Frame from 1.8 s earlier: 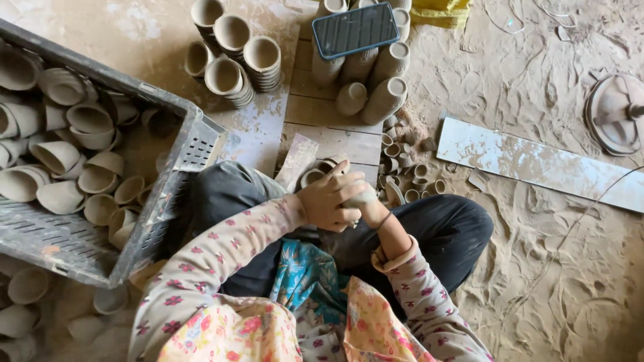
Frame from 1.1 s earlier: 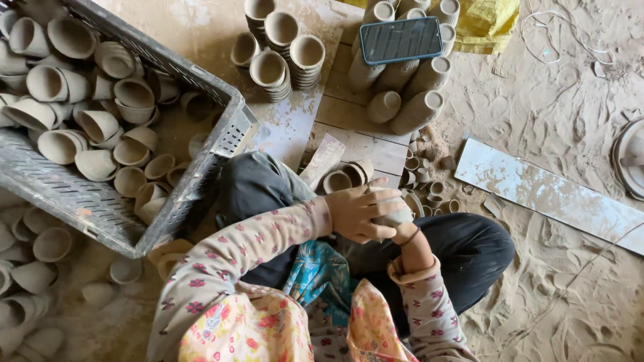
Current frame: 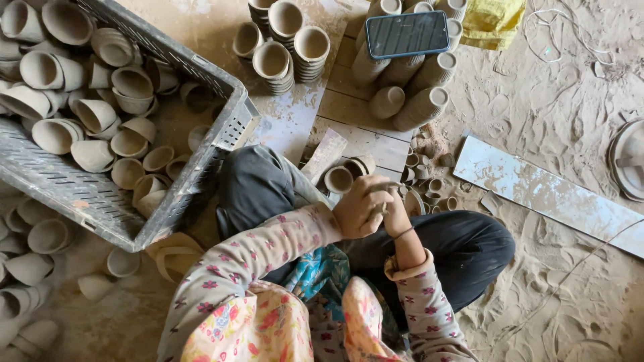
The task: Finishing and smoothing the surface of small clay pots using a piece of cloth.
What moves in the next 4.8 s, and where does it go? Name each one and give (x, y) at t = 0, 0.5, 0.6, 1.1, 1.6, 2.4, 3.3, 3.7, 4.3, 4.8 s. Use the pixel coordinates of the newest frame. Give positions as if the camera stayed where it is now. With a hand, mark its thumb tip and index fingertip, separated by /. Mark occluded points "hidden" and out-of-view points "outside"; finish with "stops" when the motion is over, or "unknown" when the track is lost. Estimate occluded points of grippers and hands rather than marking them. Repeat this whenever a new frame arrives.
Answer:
small clay pot: (384, 204) (374, 205) (381, 205) (367, 199) (371, 209) (375, 204) (376, 194) (383, 194) (383, 194) (385, 207)
left hand: (385, 219)/(393, 200) (375, 211)/(386, 190) (370, 224)/(388, 211) (373, 197)/(377, 180) (381, 221)/(393, 205) (383, 217)/(393, 200) (377, 197)/(384, 183) (382, 200)/(389, 182) (380, 194)/(387, 178) (378, 216)/(391, 198)
right hand: (381, 194)/(373, 183) (366, 201)/(359, 187) (364, 215)/(357, 193) (377, 187)/(368, 194) (363, 208)/(360, 203) (369, 201)/(365, 188) (385, 185)/(377, 188) (384, 190)/(375, 181) (392, 186)/(380, 189) (379, 196)/(371, 191)

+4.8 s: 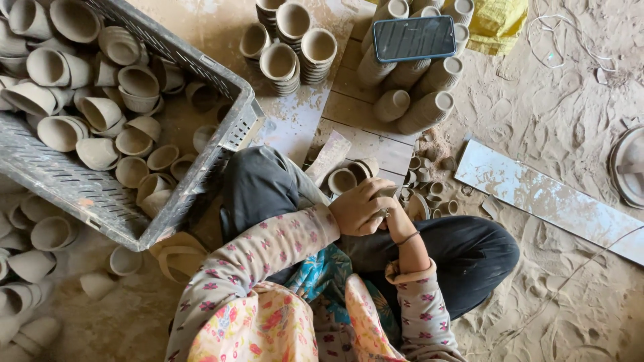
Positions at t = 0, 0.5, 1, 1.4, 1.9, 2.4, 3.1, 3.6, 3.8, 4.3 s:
small clay pot: (387, 208) (389, 210) (387, 202) (391, 206) (379, 193) (387, 197) (394, 202) (394, 194) (397, 201) (398, 205)
clay-stained piece of cloth: (384, 194) (386, 195) (383, 188) (387, 192) (372, 187) (381, 186) (394, 191) (379, 188) (393, 185) (394, 190)
left hand: (381, 218)/(395, 201) (382, 220)/(395, 202) (383, 212)/(393, 195) (383, 210)/(392, 194) (373, 192)/(382, 180) (383, 208)/(392, 189) (385, 216)/(402, 201) (381, 204)/(392, 177) (386, 218)/(403, 187) (388, 223)/(408, 195)
right hand: (383, 197)/(374, 192) (381, 200)/(374, 191) (382, 196)/(376, 191) (384, 197)/(375, 190) (390, 187)/(379, 184) (398, 185)/(380, 178) (389, 190)/(379, 181) (408, 180)/(390, 177) (411, 183)/(395, 175) (400, 193)/(390, 184)

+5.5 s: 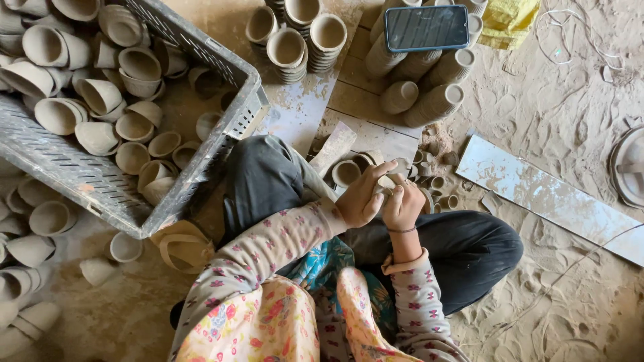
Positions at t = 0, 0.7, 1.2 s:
left hand: (383, 195)/(390, 162) (389, 210)/(404, 183) (389, 199)/(394, 161)

